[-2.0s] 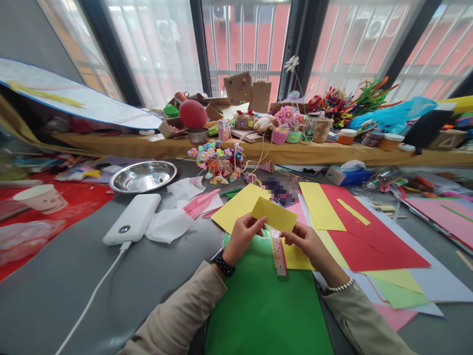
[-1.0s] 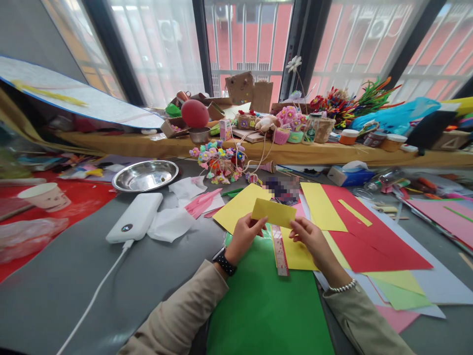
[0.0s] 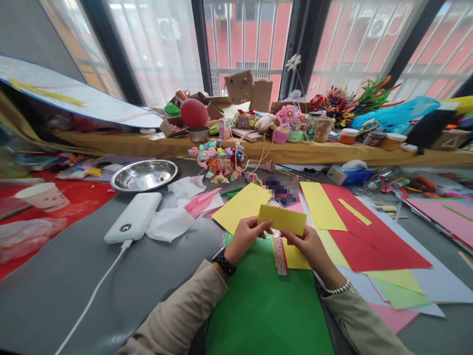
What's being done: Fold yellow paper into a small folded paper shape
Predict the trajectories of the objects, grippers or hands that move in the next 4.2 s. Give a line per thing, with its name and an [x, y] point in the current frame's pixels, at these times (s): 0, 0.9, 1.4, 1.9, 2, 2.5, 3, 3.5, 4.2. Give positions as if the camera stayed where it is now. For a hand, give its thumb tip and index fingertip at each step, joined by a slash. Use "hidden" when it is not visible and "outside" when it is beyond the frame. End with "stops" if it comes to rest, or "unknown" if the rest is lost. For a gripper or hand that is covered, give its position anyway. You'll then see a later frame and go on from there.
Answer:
small yellow paper: [282, 219] [272, 210] [280, 214] [276, 218] [273, 221] [279, 229] [278, 229] [281, 233] [275, 230]
left hand: [271, 222]/[271, 230] [267, 218]/[267, 225] [267, 218]/[268, 226] [264, 215]/[257, 206] [265, 217]/[259, 206] [275, 227]/[274, 230] [273, 227]/[273, 230] [280, 237]/[277, 237] [279, 235]/[276, 219]
right hand: [282, 231]/[283, 232] [298, 219]/[296, 220] [290, 224]/[290, 231] [288, 227]/[289, 234] [285, 230]/[287, 236] [293, 221]/[295, 231] [286, 226]/[287, 235] [287, 227]/[284, 222] [280, 234]/[273, 220]

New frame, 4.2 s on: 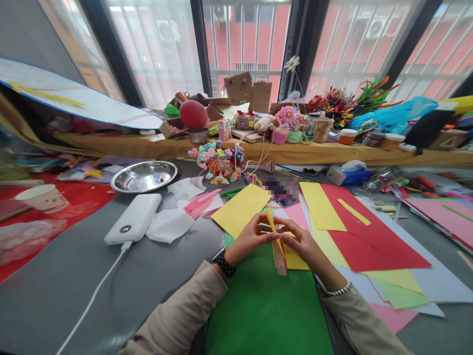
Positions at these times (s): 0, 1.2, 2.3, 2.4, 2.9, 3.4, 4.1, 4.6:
small yellow paper: [274, 231] [274, 226] [275, 232] [277, 233] [287, 227] stops
left hand: [278, 235]/[276, 219] [268, 220]/[275, 211] [273, 224]/[273, 222] [272, 222]/[272, 219] [278, 235]/[286, 227] [281, 235]/[285, 230] stops
right hand: [280, 235]/[273, 220] [286, 231]/[278, 217] [284, 231]/[280, 227] [284, 231]/[281, 230] [295, 229]/[288, 222] [292, 232]/[285, 226] stops

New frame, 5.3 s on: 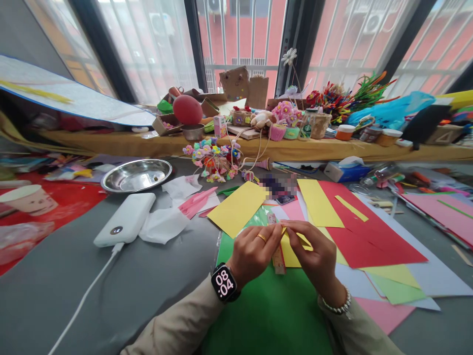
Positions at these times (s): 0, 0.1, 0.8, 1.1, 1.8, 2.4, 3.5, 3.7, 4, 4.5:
small yellow paper: [284, 230] [284, 230] [283, 229] [283, 230] [282, 249] [279, 250] [278, 250] [278, 249] [279, 248] [280, 245]
left hand: [279, 239]/[285, 228] [278, 239]/[284, 227] [277, 238]/[284, 228] [276, 238]/[283, 227] [275, 224]/[276, 226] [273, 225]/[275, 228] [275, 229]/[270, 220] [275, 228]/[269, 219] [274, 227]/[267, 219] [275, 230]/[274, 228]
right hand: [291, 234]/[283, 226] [291, 234]/[283, 226] [291, 234]/[283, 226] [290, 235]/[283, 226] [286, 227]/[283, 230] [282, 225]/[278, 228] stops

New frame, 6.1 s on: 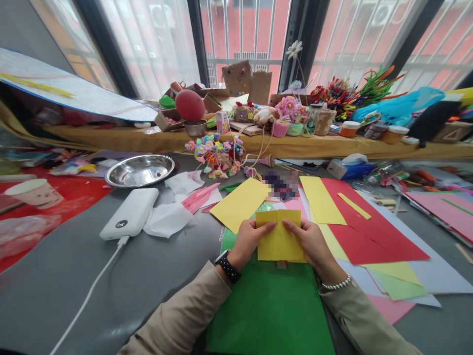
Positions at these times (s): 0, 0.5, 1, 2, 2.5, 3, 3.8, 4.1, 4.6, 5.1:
small yellow paper: [280, 236] [280, 234] [279, 234] [279, 231] [277, 229] [276, 229] [278, 229] [278, 229] [279, 227] [278, 225]

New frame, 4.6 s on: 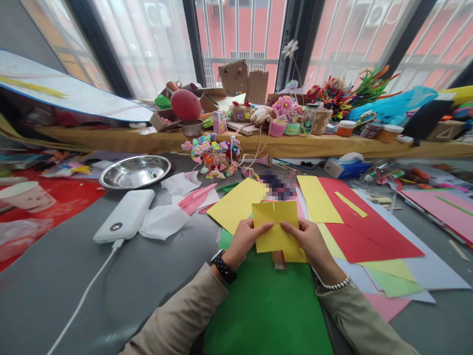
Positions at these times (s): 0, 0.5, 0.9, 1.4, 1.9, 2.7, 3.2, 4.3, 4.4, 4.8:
small yellow paper: [276, 227] [275, 225] [275, 224] [276, 224] [276, 224] [275, 218] [278, 216] [275, 213] stops

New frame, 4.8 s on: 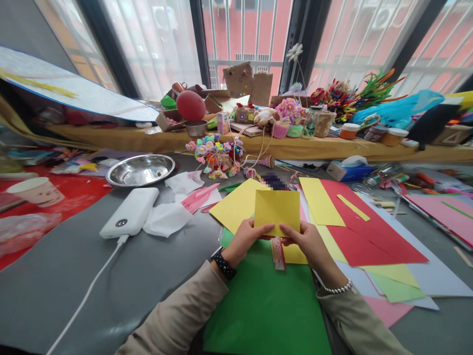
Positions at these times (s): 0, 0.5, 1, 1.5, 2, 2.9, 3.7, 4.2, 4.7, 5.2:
small yellow paper: [277, 213] [277, 214] [295, 210] [282, 219] [282, 223] [281, 228] [268, 220] [264, 220] [277, 236] [280, 245]
yellow paper half piece: hidden hidden [264, 215] [250, 211] stops
left hand: [276, 226]/[278, 222] [277, 225]/[278, 221] [268, 215]/[274, 222] [278, 225]/[277, 231] [274, 221]/[275, 224] [279, 230]/[276, 235] [269, 216]/[273, 228] [266, 212]/[271, 223] [279, 227]/[277, 243] [285, 236]/[278, 242]
right hand: [281, 225]/[279, 225] [282, 223]/[278, 222] [289, 218]/[285, 219] [280, 226]/[277, 234] [287, 223]/[284, 225] [288, 222]/[285, 223] [283, 229]/[274, 212] [279, 235]/[266, 219] [290, 220]/[282, 224] [284, 224]/[281, 226]

